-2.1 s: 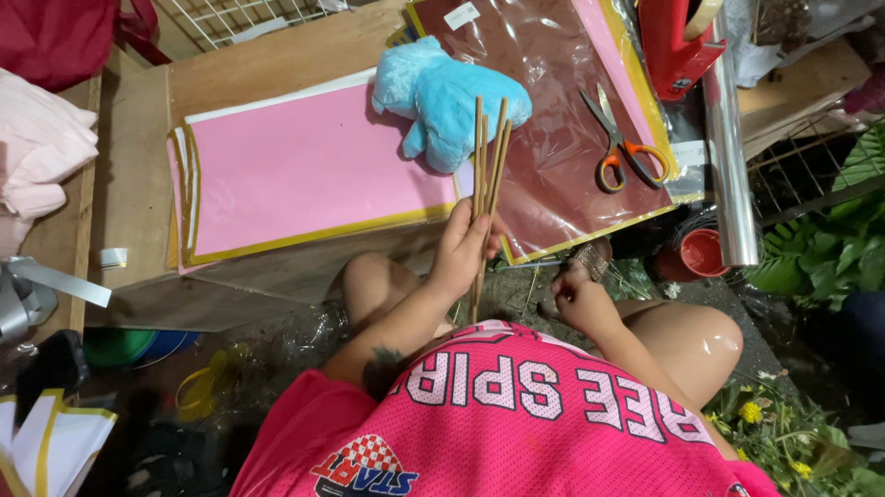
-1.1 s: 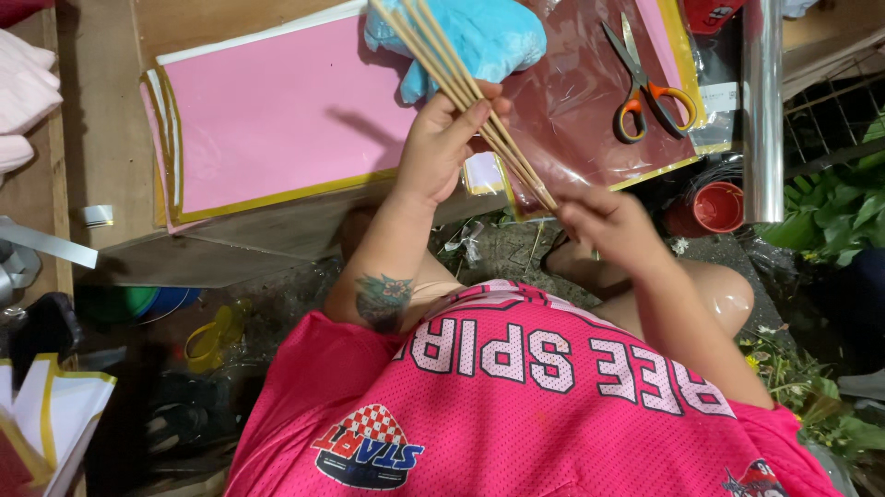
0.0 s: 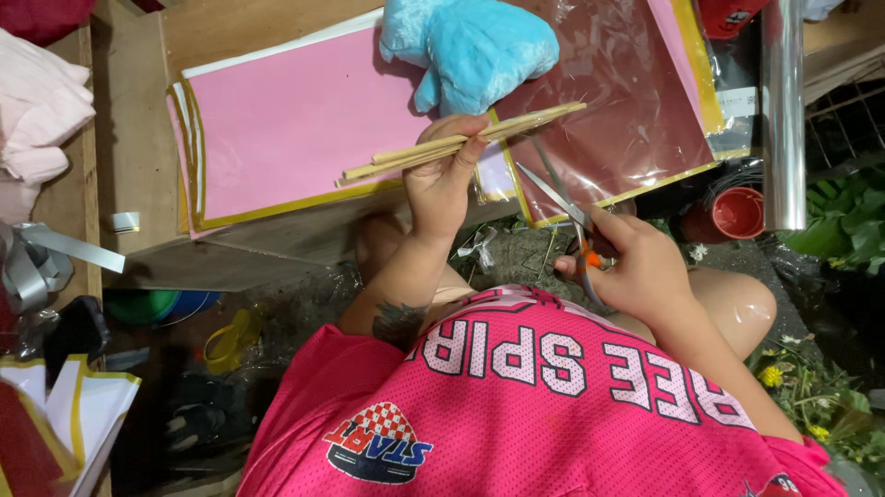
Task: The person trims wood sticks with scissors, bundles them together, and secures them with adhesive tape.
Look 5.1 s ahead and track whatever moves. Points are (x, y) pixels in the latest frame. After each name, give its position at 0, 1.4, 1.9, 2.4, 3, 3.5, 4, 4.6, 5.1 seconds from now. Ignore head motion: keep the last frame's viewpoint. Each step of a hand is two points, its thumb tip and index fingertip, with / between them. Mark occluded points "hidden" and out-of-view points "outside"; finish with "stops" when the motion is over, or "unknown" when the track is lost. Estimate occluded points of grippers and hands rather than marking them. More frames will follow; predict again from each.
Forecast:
bundle of wooden sticks: (460, 142) (461, 152) (471, 157) (471, 155) (492, 166) (512, 177) (537, 208) (468, 145) (481, 160)
orange-handled scissors: (578, 221) (600, 215) (575, 217) (583, 219) (577, 211) (605, 214) (597, 190) (682, 189) (603, 220)
left hand: (480, 133)/(478, 121) (468, 148)/(469, 137) (485, 154)/(481, 144) (482, 153)/(478, 142) (514, 166)/(516, 155) (535, 180)/(537, 168) (560, 221)/(566, 212) (459, 132)/(461, 124) (489, 164)/(494, 153)
right hand: (556, 269)/(585, 211) (564, 264)/(589, 206) (558, 255)/(582, 209) (578, 253)/(584, 211) (561, 220)/(578, 192) (569, 216)/(605, 199) (562, 223)/(578, 206) (642, 226)/(668, 205) (583, 266)/(603, 236)

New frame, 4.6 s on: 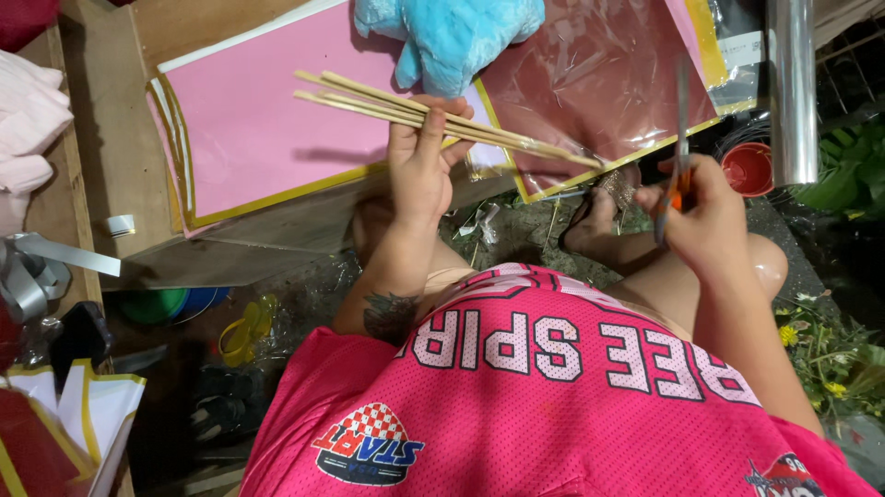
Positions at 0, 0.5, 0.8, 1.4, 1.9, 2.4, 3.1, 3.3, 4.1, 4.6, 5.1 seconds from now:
bundle of wooden sticks: (449, 126) (460, 142) (496, 171) (484, 178) (486, 175) (476, 177) (417, 133) (421, 128) (473, 125) (459, 135) (475, 147)
orange-handled scissors: (682, 155) (597, 194) (600, 199) (610, 192) (615, 197) (607, 199) (632, 137) (616, 100) (592, 76) stops
left hand: (439, 112)/(441, 104) (469, 146)/(473, 133) (512, 179)/(515, 174) (500, 189)/(498, 183) (500, 190)/(501, 185) (493, 185)/(496, 180) (393, 134)/(396, 123) (387, 125)/(384, 115) (412, 123)/(416, 113) (399, 122)/(399, 109) (483, 139)/(483, 136)
right hand: (641, 196)/(668, 173) (579, 244)/(599, 210) (582, 246)/(600, 188) (623, 240)/(614, 179) (595, 245)/(611, 180) (591, 241)/(595, 185) (632, 171)/(650, 129) (620, 131)/(635, 104) (546, 142)/(539, 148) (722, 124)/(732, 109) (681, 211)/(686, 208)

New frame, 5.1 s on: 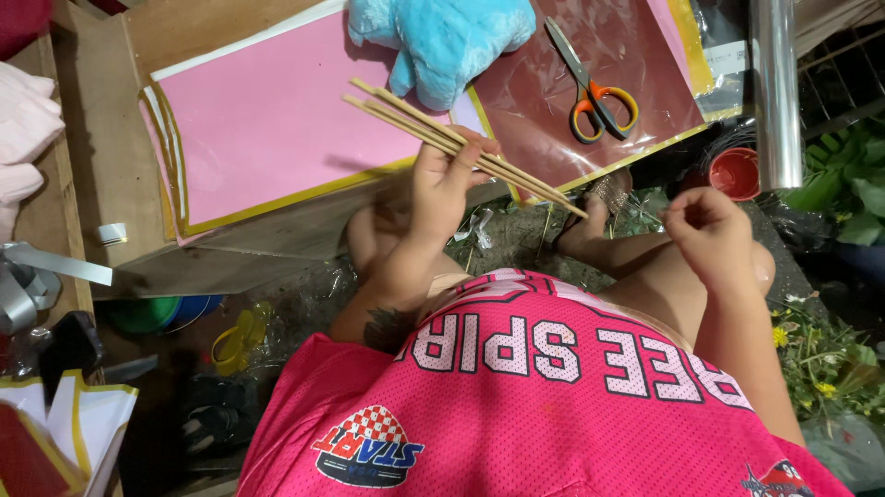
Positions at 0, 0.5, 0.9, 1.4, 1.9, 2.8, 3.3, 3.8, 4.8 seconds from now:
bundle of wooden sticks: (467, 152) (496, 165) (538, 178) (506, 192) (522, 206) (566, 160) (544, 159) (559, 132) (516, 98)
left hand: (475, 144)/(475, 141) (509, 167)/(514, 162) (550, 184)/(552, 176) (465, 135)/(449, 98) (485, 157)/(497, 140) (555, 166)/(568, 177) (553, 155)/(571, 156) (567, 140)/(584, 128) (521, 85)/(533, 89)
right hand: (669, 214)/(674, 211) (644, 224)/(637, 219) (560, 217)/(551, 212) (540, 226)/(537, 229) (541, 233)/(537, 235) (566, 196)/(552, 203) (557, 202)/(547, 172) (560, 173)/(559, 174) (588, 73)/(586, 67)

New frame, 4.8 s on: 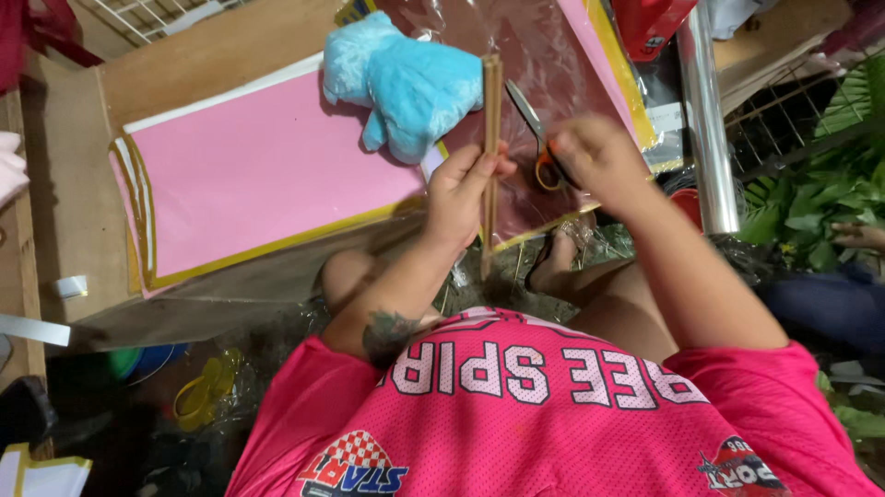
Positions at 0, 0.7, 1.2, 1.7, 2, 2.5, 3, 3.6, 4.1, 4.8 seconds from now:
bundle of wooden sticks: (489, 163) (484, 198) (478, 205) (476, 207) (473, 208) (472, 211) (474, 209) (474, 210) (474, 175) (484, 181)
left hand: (493, 152)/(505, 156) (477, 209)/(489, 196) (472, 217)/(481, 203) (469, 221)/(480, 215) (467, 223)/(479, 218) (465, 225)/(478, 220) (467, 223)/(480, 214) (468, 223)/(479, 213) (475, 184)/(478, 169) (486, 194)/(483, 166)
right hand: (554, 140)/(551, 132) outside (712, 22)/(737, 11) (713, 8)/(708, 23) (716, 1)/(710, 17) outside/(720, 1) (695, 24)/(699, 34) (672, 24)/(671, 45) (531, 147)/(534, 151) (501, 184)/(512, 185)

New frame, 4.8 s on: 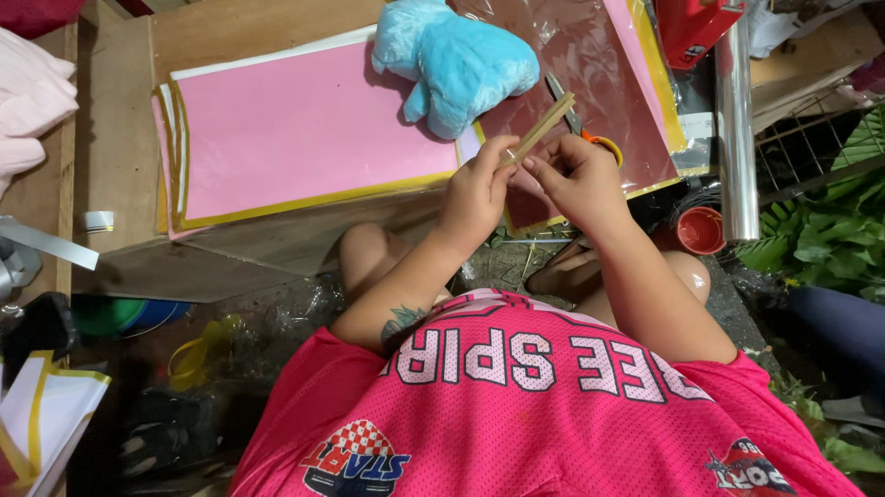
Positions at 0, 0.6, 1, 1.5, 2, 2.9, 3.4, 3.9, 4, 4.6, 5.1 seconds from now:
bundle of wooden sticks: (514, 155) (531, 168) (533, 205) (546, 185) (551, 212) (587, 183) (589, 177) (593, 204) (592, 212) (612, 185) (613, 200)
left hand: (515, 167)/(517, 138) (526, 175)/(531, 168) (530, 201)/(543, 197) (540, 210)/(525, 186) (533, 225)/(539, 246) (524, 216)/(541, 232) (535, 226)/(542, 192) (525, 233)/(541, 258) (522, 239)/(535, 271) (530, 231)/(551, 235) (533, 232)/(552, 261)
right hand: (529, 161)/(540, 163) (542, 172)/(555, 153) (545, 205)/(539, 179) (562, 176)/(573, 174) (569, 207)/(580, 202) (593, 182)/(606, 179) (597, 165)/(618, 175) (609, 208)/(610, 169) (612, 215)/(601, 187) (624, 190)/(629, 164) (640, 209)/(626, 183)

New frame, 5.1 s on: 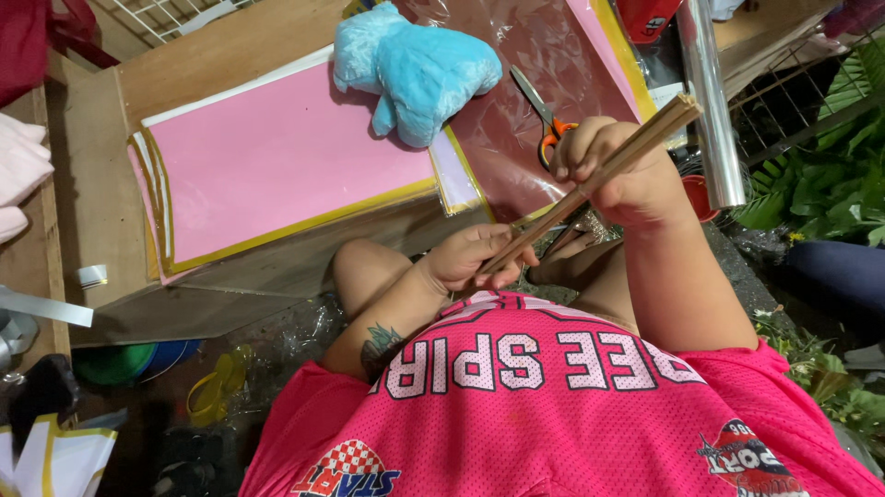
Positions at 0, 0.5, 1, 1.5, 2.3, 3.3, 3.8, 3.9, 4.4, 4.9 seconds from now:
bundle of wooden sticks: (581, 192) (505, 136) (509, 138) (496, 131) (492, 118) (486, 131) (499, 140) (498, 143) stops
left hand: (510, 233)/(532, 259) (481, 188)/(496, 191) (488, 191)/(500, 182) (474, 179)/(487, 165) (469, 185)/(477, 159) (468, 189)/(470, 162) (481, 186)/(484, 163) (481, 188)/(485, 165) (479, 188)/(483, 174) (477, 189)/(481, 176)
right hand: (603, 201)/(588, 175) outside outside outside (684, 6)/(684, 26) (646, 24)/(655, 28) (640, 22)/(638, 29) (643, 25)/(637, 32) (649, 24)/(642, 32) (618, 56)/(629, 43)

